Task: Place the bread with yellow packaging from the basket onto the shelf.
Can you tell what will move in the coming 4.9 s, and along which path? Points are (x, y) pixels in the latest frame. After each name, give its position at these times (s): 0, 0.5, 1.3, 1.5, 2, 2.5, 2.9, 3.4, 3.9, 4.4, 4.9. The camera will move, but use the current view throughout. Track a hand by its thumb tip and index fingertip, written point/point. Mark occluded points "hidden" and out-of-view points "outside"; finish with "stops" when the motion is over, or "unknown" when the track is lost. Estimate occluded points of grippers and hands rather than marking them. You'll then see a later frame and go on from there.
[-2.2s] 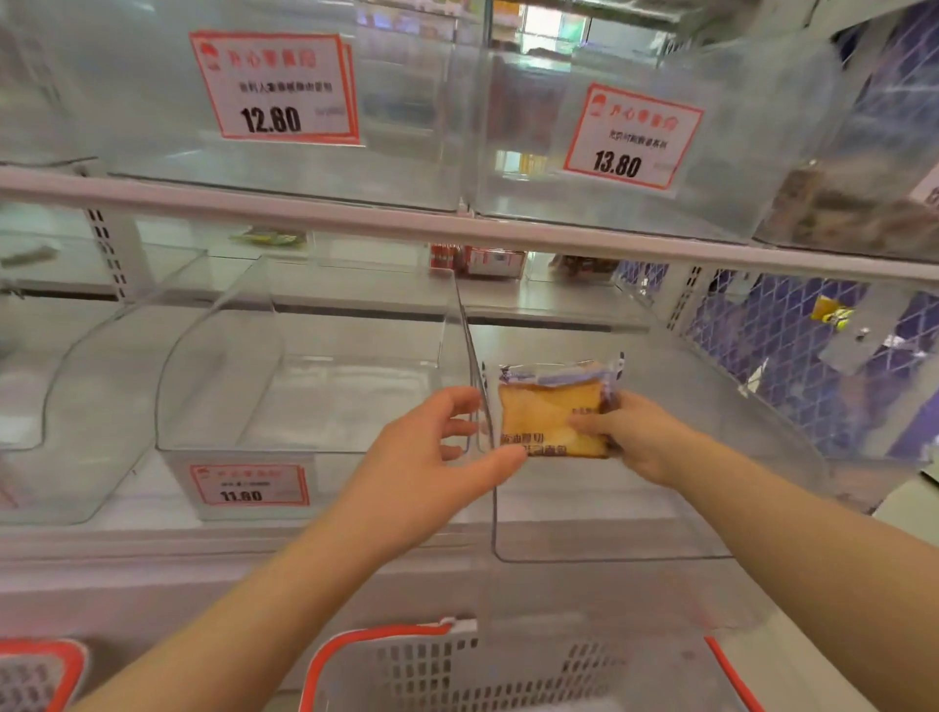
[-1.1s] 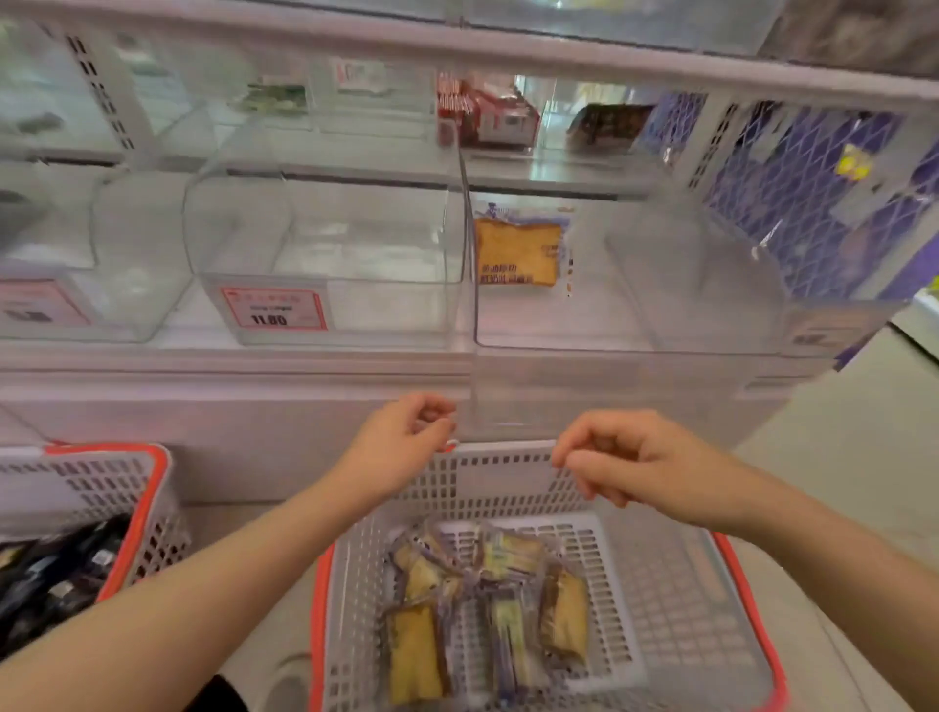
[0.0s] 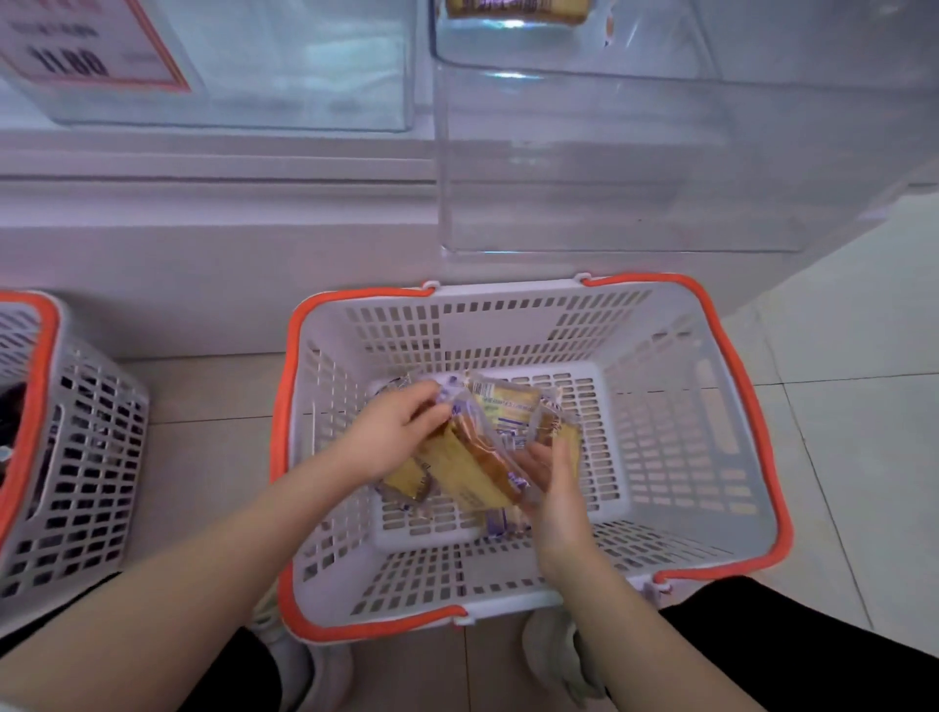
yellow toast bread packet: (469, 452) (478, 471) (568, 487) (605, 436) hidden outside outside outside stops
yellow toast bread packet: (406, 480) (406, 480) (406, 480) (406, 480) (406, 480) (406, 480) (406, 480) (406, 480) (406, 480) (470, 451) (525, 465)
left hand: (446, 404)/(435, 423) (402, 378)/(418, 412) (453, 438)/(446, 471) (375, 320)/(383, 375) unknown
right hand: (547, 435)/(516, 443) (552, 426)/(549, 448) (646, 386)/(641, 414) (694, 352)/(657, 349) outside outside outside (699, 86)/(676, 99) (534, 429)/(535, 447) (512, 473)/(512, 483) (514, 448)/(513, 430)

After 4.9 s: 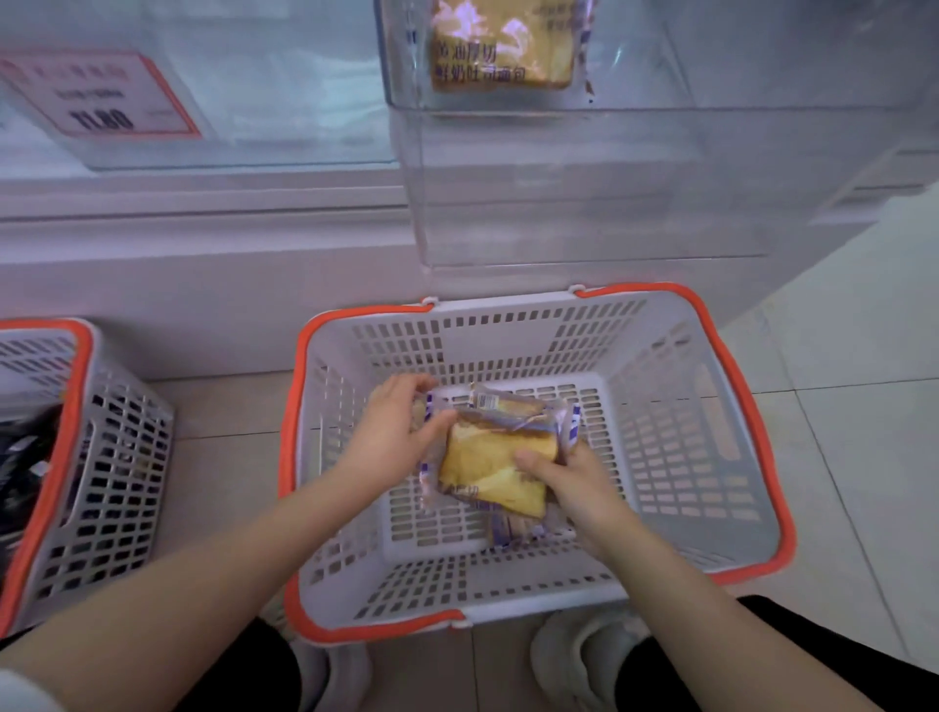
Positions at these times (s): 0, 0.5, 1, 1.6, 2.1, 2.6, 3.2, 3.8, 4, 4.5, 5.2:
yellow toast bread packet: (496, 462) hidden hidden hidden outside (531, 47) (524, 75) stops
yellow toast bread packet: (514, 527) (514, 527) (514, 527) (514, 527) (514, 527) (514, 527) (514, 527) (514, 527) (514, 527) (493, 483) (528, 464)
left hand: (450, 403)/(437, 382) (386, 382)/(401, 416) (239, 317)/(288, 359) (384, 258)/(360, 328) (391, 36)/outside (409, 76)/outside (446, 267)/(410, 185) (433, 530)/(429, 517) (428, 556)/(428, 551) (452, 501)/(433, 487) (494, 463)/(475, 398)
right hand: (509, 455)/(509, 437) (627, 414)/(560, 439) (563, 474)/(543, 424) (695, 247)/(671, 192) outside (599, 21)/(582, 22) (563, 272)/(537, 288) (519, 520)/(524, 495) (518, 497)/(536, 495) (507, 479)/(516, 489) (532, 464)/(516, 459)

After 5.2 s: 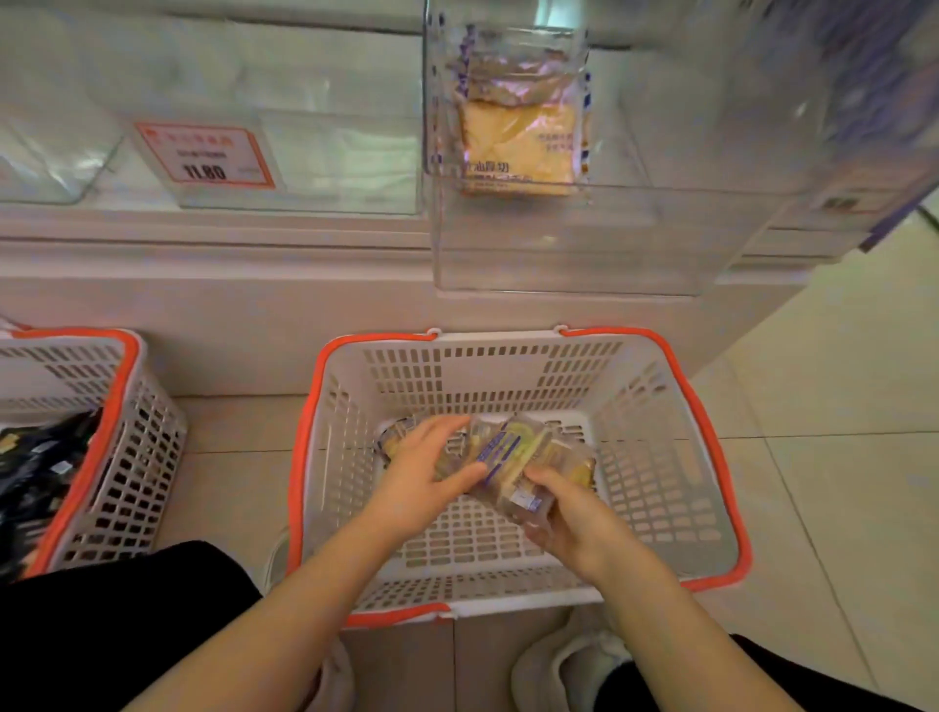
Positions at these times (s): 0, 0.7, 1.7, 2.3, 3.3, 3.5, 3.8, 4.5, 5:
yellow toast bread packet: (514, 467) (549, 382) (607, 183) (576, 110) (533, 173) (514, 176) (516, 184) stops
yellow toast bread packet: (398, 439) (398, 439) (398, 439) (398, 439) (398, 439) (398, 439) (398, 439) (398, 439) (426, 447)
left hand: (485, 463)/(470, 409) (483, 371)/(502, 366) (470, 208)/(486, 228) outside/(475, 35) (470, 218)/(437, 102) (471, 214)/(439, 102) (460, 281)/(429, 189) (424, 494)/(431, 473) (447, 476)/(451, 474)
right hand: (517, 469)/(504, 467) (638, 385)/(620, 398) (692, 224)/(688, 218) (730, 72)/(711, 77) (567, 138)/(578, 119) (543, 133)/(551, 124) (653, 91)/(623, 105) (523, 497)/(530, 519) (521, 491)/(520, 505)

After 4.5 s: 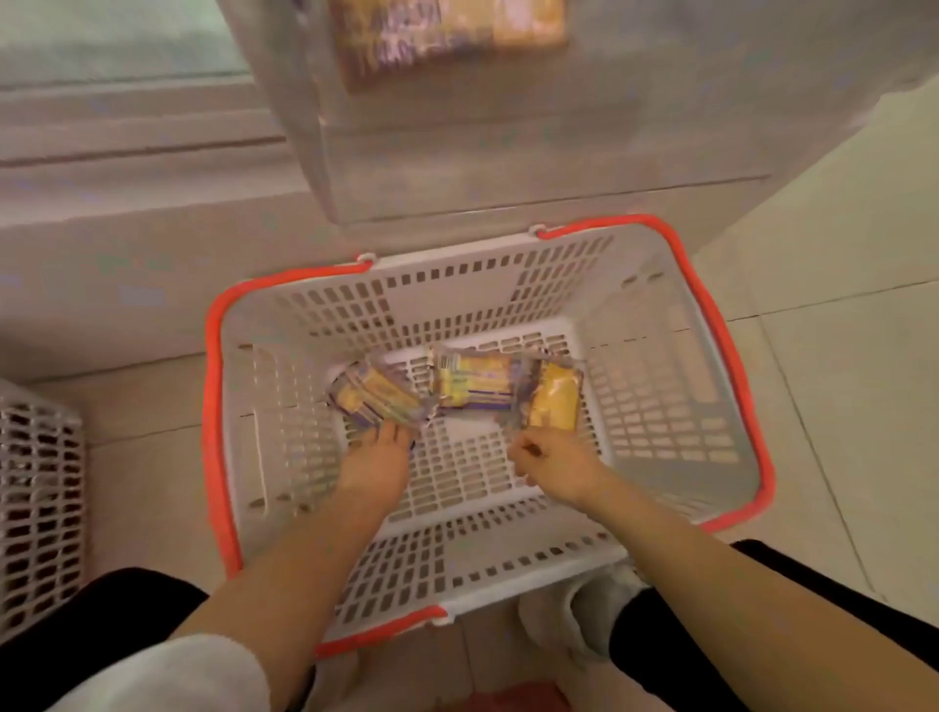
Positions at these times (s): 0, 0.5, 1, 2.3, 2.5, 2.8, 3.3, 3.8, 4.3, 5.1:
yellow toast bread packet: (379, 398) (388, 397) (476, 462) (393, 291) (340, 227) (433, 143) outside outside (439, 12) (440, 33)
left hand: (395, 453)/(399, 425) (419, 425)/(423, 419) (495, 465)/(476, 476) (228, 292)/(265, 292) (47, 168)/(184, 163) unknown
right hand: (511, 447)/(521, 467) (507, 440)/(508, 453) (485, 452)/(472, 419) (506, 249)/(493, 275) (542, 167)/(479, 191) (745, 46)/(676, 88) outside outside outside/(571, 6) (546, 440)/(552, 440)

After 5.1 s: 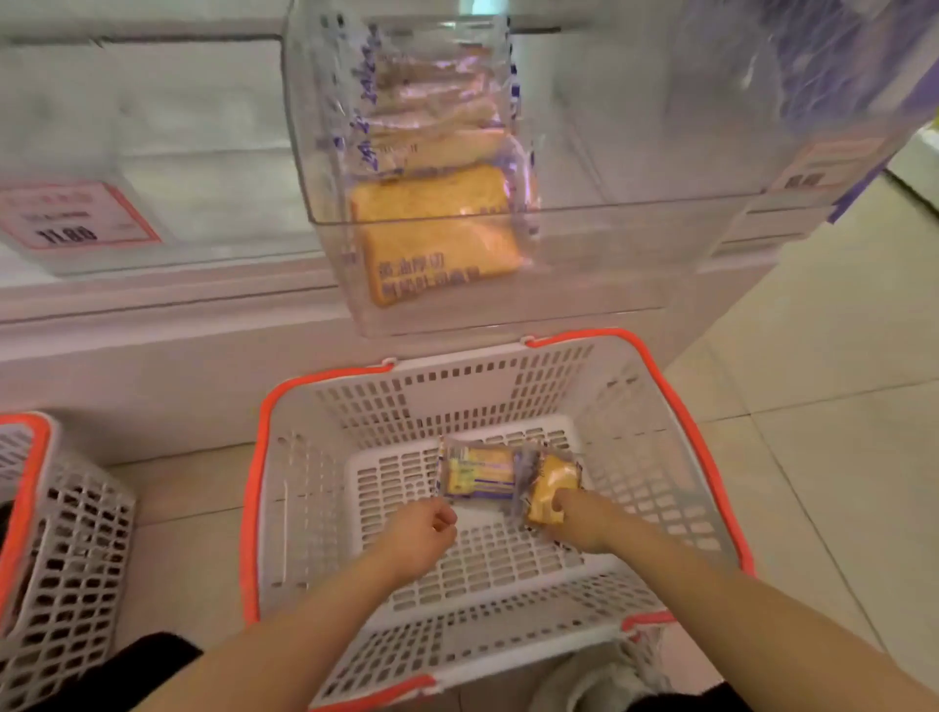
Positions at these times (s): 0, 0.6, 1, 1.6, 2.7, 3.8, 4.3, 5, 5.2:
yellow toast bread packet: (439, 230) (439, 230) (439, 230) (439, 230) (439, 230) (425, 241) (456, 129) (484, 129) (477, 133)
yellow toast bread packet: (553, 489) (556, 484) (509, 462) (455, 434) (500, 333) (567, 185) (486, 231) (447, 244) (457, 237)
left hand: (450, 525)/(455, 525) (438, 536)/(441, 532) (439, 433)/(475, 453) (403, 421)/(403, 421) (249, 222)/(288, 261) (438, 174)/(431, 154) (469, 101)/(449, 102) (453, 223)/(482, 122) (454, 209)/(510, 75)
right hand: (541, 523)/(549, 525) (523, 503)/(580, 511) (514, 508)/(540, 454) (549, 422)/(535, 423) (577, 265)/(564, 243) (591, 176)/(587, 133) (526, 241)/(552, 226) (498, 226)/(524, 225) (536, 142)/(556, 116)

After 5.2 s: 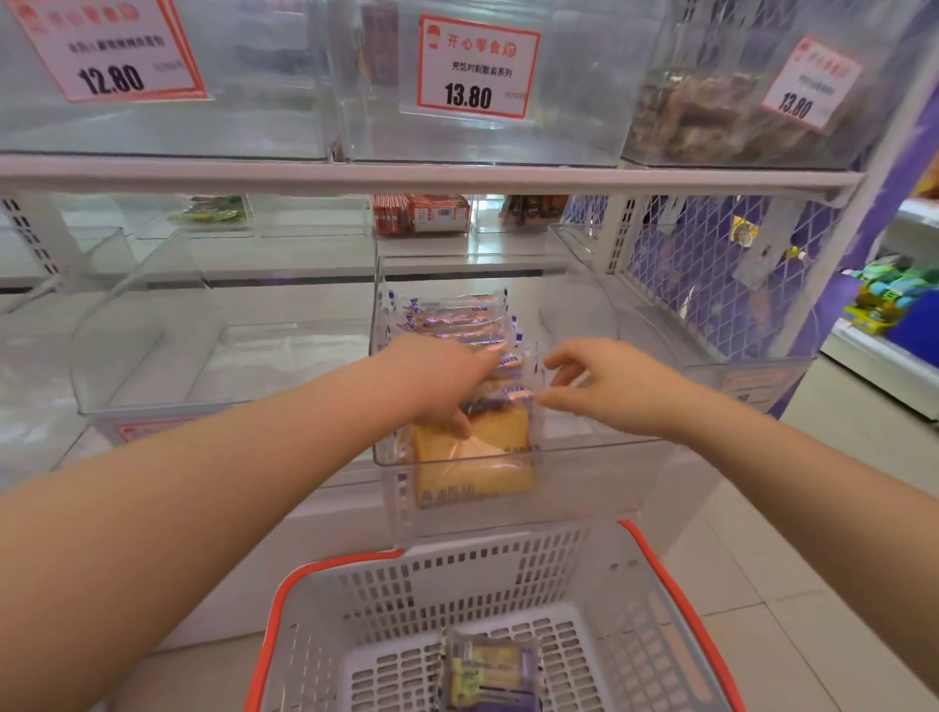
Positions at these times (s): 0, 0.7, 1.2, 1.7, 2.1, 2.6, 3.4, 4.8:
yellow toast bread packet: (471, 451) (475, 454) (475, 454) (475, 454) (475, 454) (475, 454) (475, 454) (448, 406)
yellow toast bread packet: (491, 674) (491, 674) (491, 674) (463, 677) (467, 711) outside (491, 533) (510, 458)
left hand: (469, 429)/(507, 341) (485, 693)/(491, 672) outside outside/(425, 708) outside/(458, 670) (497, 711)/(489, 657) (354, 527)/(368, 554) (456, 386)/(438, 376)
right hand: (528, 396)/(540, 372) (551, 687)/outside outside (484, 704)/outside (464, 673)/(467, 696) (498, 655)/(526, 693) (583, 481)/(578, 515) (527, 451)/(549, 447)

